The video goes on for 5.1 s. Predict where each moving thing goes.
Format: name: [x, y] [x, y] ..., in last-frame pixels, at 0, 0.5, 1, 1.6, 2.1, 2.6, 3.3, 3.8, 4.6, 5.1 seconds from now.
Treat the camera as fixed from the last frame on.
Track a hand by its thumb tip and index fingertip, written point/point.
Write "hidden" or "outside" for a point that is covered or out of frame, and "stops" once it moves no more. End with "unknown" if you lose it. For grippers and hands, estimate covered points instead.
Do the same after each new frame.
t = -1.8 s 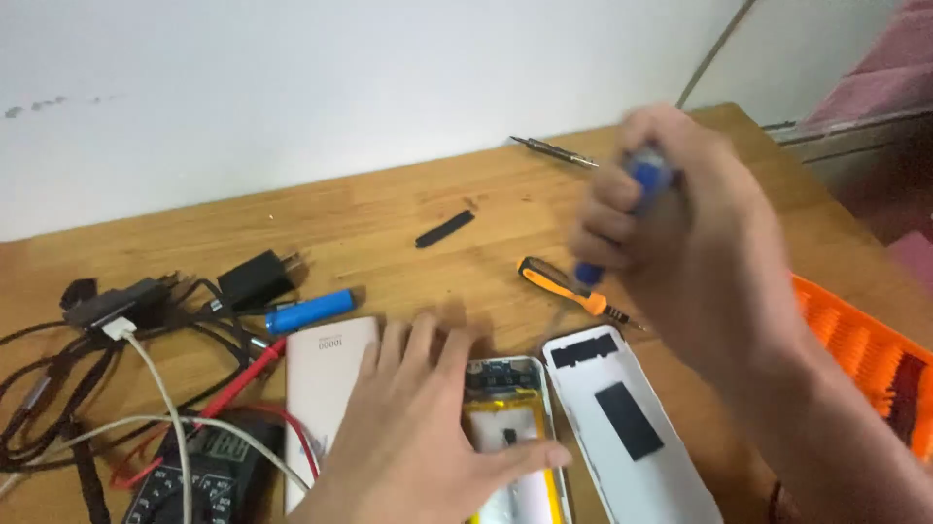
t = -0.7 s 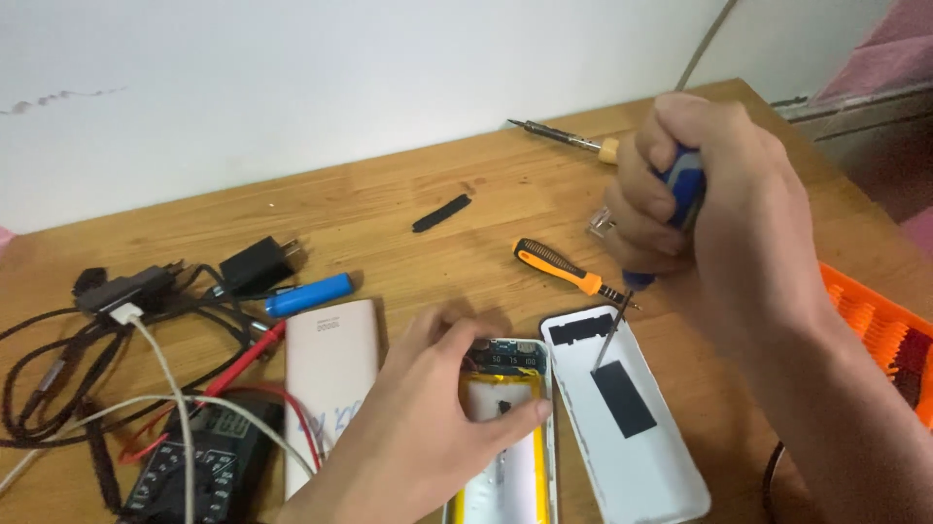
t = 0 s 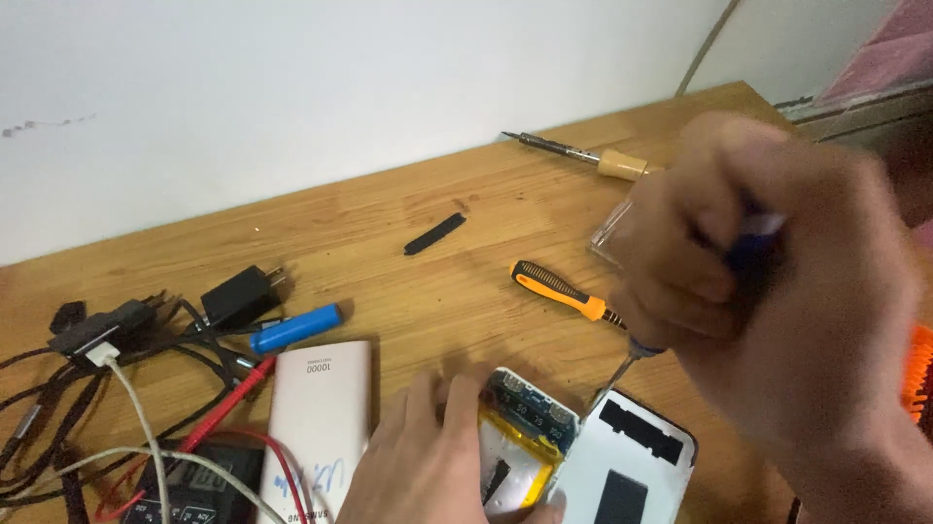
blue and gray screwdriver: [674, 309] [665, 305] [630, 318] [567, 286] [554, 288] [546, 282] [558, 284] [521, 277] [522, 282] [572, 269]
opened power bank with exposed battery and circuit board: [497, 470] [505, 445] stops
white power bank cover with black pads: [620, 499] [617, 494] [612, 523] stops
left hand: [562, 513]/[488, 349] [553, 497]/[513, 351] [550, 494]/[519, 367] [570, 465]/[518, 369] [566, 462]/[521, 372] [572, 464]/[519, 363] [577, 464]/[517, 358] [574, 465]/[517, 361] [575, 463]/[518, 364] [573, 463]/[524, 367]
right hand: [722, 170]/[736, 242] [832, 172]/[811, 248] [745, 220]/[759, 280] [597, 116]/[566, 201] [560, 158]/[569, 198] [551, 157]/[568, 224] [547, 152]/[554, 222] [485, 111]/[474, 237] [495, 142]/[487, 209] [614, 120]/[562, 180]

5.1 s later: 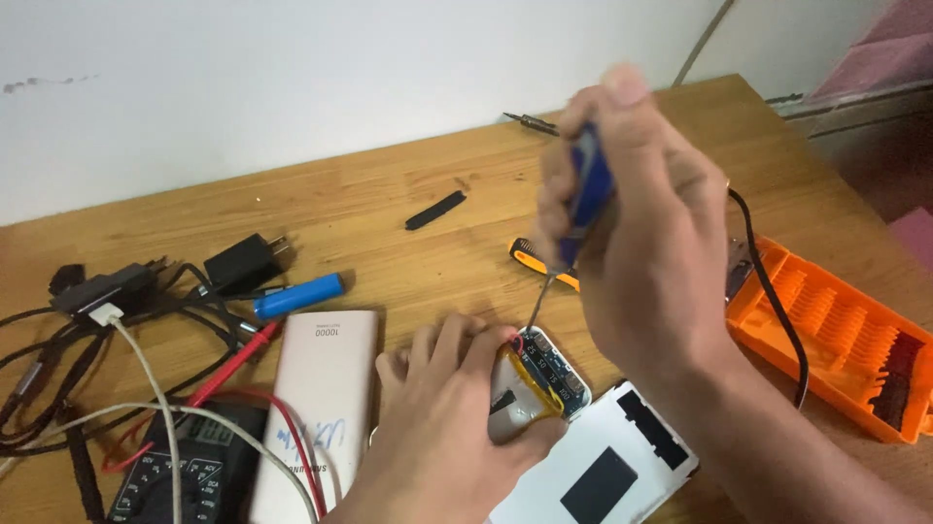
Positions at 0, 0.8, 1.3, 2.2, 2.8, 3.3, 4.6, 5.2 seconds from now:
blue and gray screwdriver: [573, 233] [491, 285] [528, 250] [512, 268] [515, 274] [530, 284] [461, 255] [490, 268]
right hand: [618, 94]/[567, 151] [449, 192]/[428, 223] [528, 148]/[514, 196] [510, 128]/[521, 224] [546, 134]/[511, 215] [534, 136]/[506, 197] [453, 143]/[427, 226] [475, 109]/[503, 207]

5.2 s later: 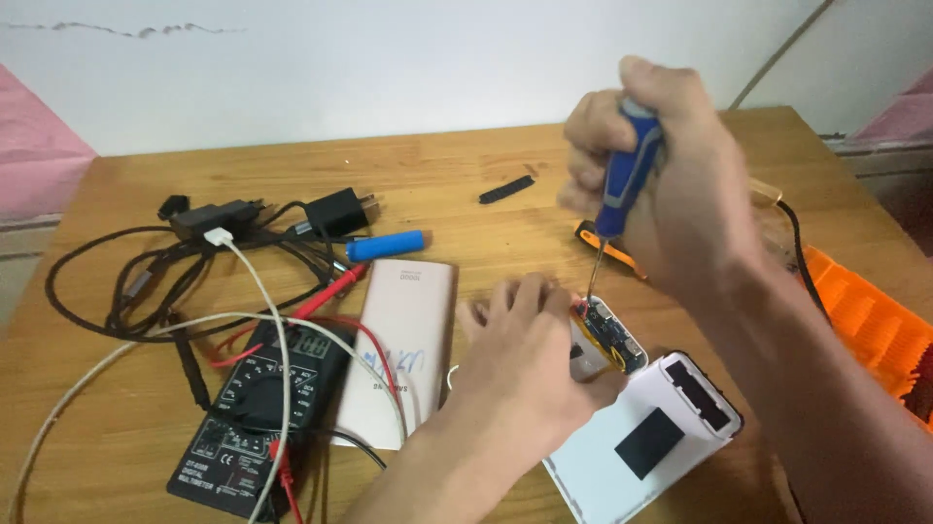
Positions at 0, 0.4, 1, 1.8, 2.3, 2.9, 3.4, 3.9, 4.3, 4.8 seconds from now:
blue and gray screwdriver: [617, 201] [673, 209] [652, 224] [635, 213] [640, 218] [678, 210] [674, 200] [685, 196] [674, 195] [693, 200]
right hand: [633, 65]/[639, 148] [680, 148]/[725, 164] [687, 110]/[721, 175] [715, 77]/[643, 143] [670, 115]/[675, 163] [747, 92]/[708, 150] [734, 105]/[674, 149] [735, 106]/[701, 136] [746, 67]/[669, 155] [733, 110]/[693, 140]

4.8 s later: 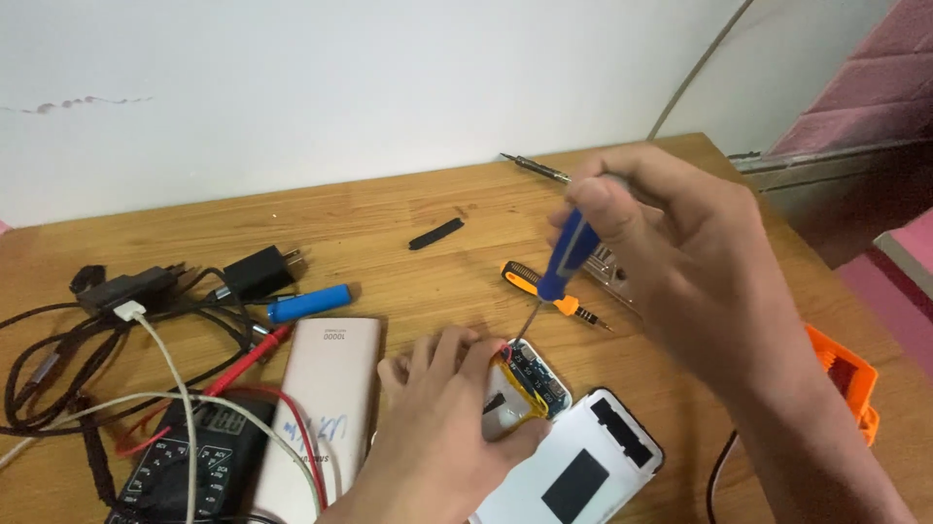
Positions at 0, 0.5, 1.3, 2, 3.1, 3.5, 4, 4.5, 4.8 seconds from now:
blue and gray screwdriver: [561, 268] [576, 276] [560, 265] [547, 273] [555, 276] [540, 282] [534, 275] [551, 276] [554, 277]
left hand: [547, 427]/[502, 347] [547, 427]/[502, 349] [547, 428]/[500, 349] [546, 429]/[501, 353] [549, 432]/[502, 353] [548, 430]/[502, 350] [559, 448]/[489, 351] [542, 437]/[492, 362] [541, 434]/[497, 356]
right hand: [582, 186]/[558, 210] [621, 174]/[581, 222] [603, 177]/[554, 213] [576, 189]/[538, 212] [595, 188]/[529, 181] [557, 190]/[528, 253] [563, 168]/[517, 231] [577, 187]/[571, 202] [600, 191]/[547, 220]

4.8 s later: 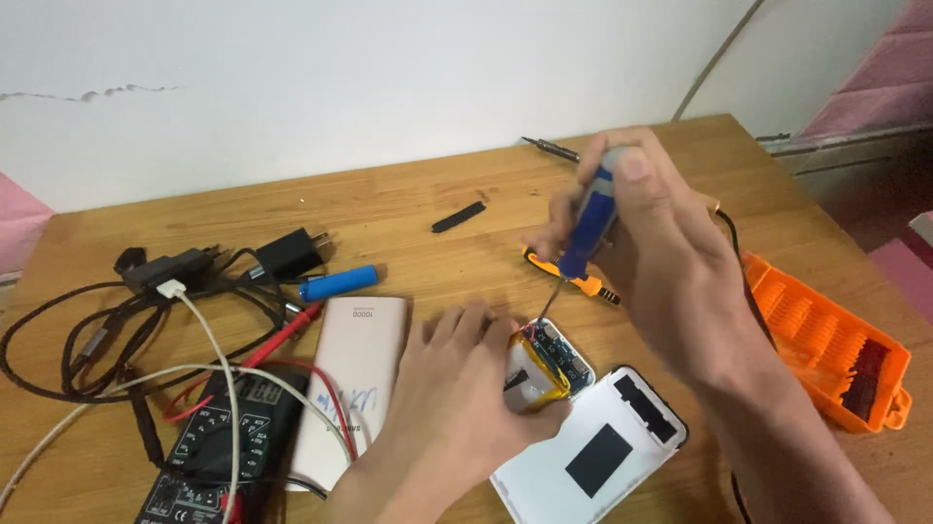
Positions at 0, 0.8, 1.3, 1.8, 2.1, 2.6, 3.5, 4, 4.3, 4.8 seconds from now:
blue and gray screwdriver: [580, 246] [577, 238] [584, 239] [581, 239] [588, 220] [549, 231] [558, 235] [560, 245] [567, 232] [561, 239]
left hand: [563, 407]/[519, 334] [561, 406]/[517, 328] [603, 255]/[603, 189] [579, 251]/[578, 242] [577, 238]/[533, 237] [527, 237]/[522, 205] [576, 258]/[541, 269] [551, 255]/[576, 265] [569, 250]/[568, 270] [557, 258]/[567, 242]
right hand: [627, 160]/[574, 191] [596, 148]/[589, 187] [617, 142]/[588, 193] [606, 191]/[554, 172] [531, 202]/[550, 183] [545, 201]/[536, 145] [561, 199]/[564, 140] [566, 211]/[536, 174] [561, 193]/[582, 153] [560, 213]/[557, 144]

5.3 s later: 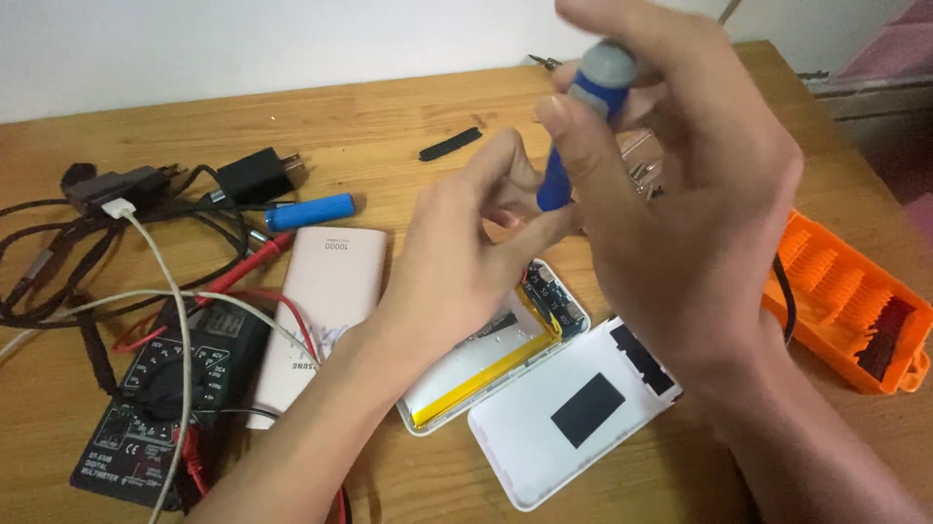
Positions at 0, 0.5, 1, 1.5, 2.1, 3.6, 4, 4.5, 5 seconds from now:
blue and gray screwdriver: [561, 175] [557, 163] [558, 165] [563, 165] [594, 162] [557, 157] [552, 155] [572, 160] [570, 154]
left hand: [580, 213]/[518, 214] [561, 190]/[569, 174] [538, 170]/[569, 135] [551, 171]/[519, 222] [570, 204]/[615, 155] [547, 180]/[580, 152] [544, 215]/[555, 179] [562, 211]/[537, 218] [537, 188]/[551, 203]
right hand: [561, 95]/[574, 19] [522, 115]/[531, 42] [553, 112]/[549, 39] [512, 145]/[560, 72] [602, 69]/outside [578, 111]/[584, 6] [553, 129]/outside [547, 118]/outside [553, 113]/[574, 35]

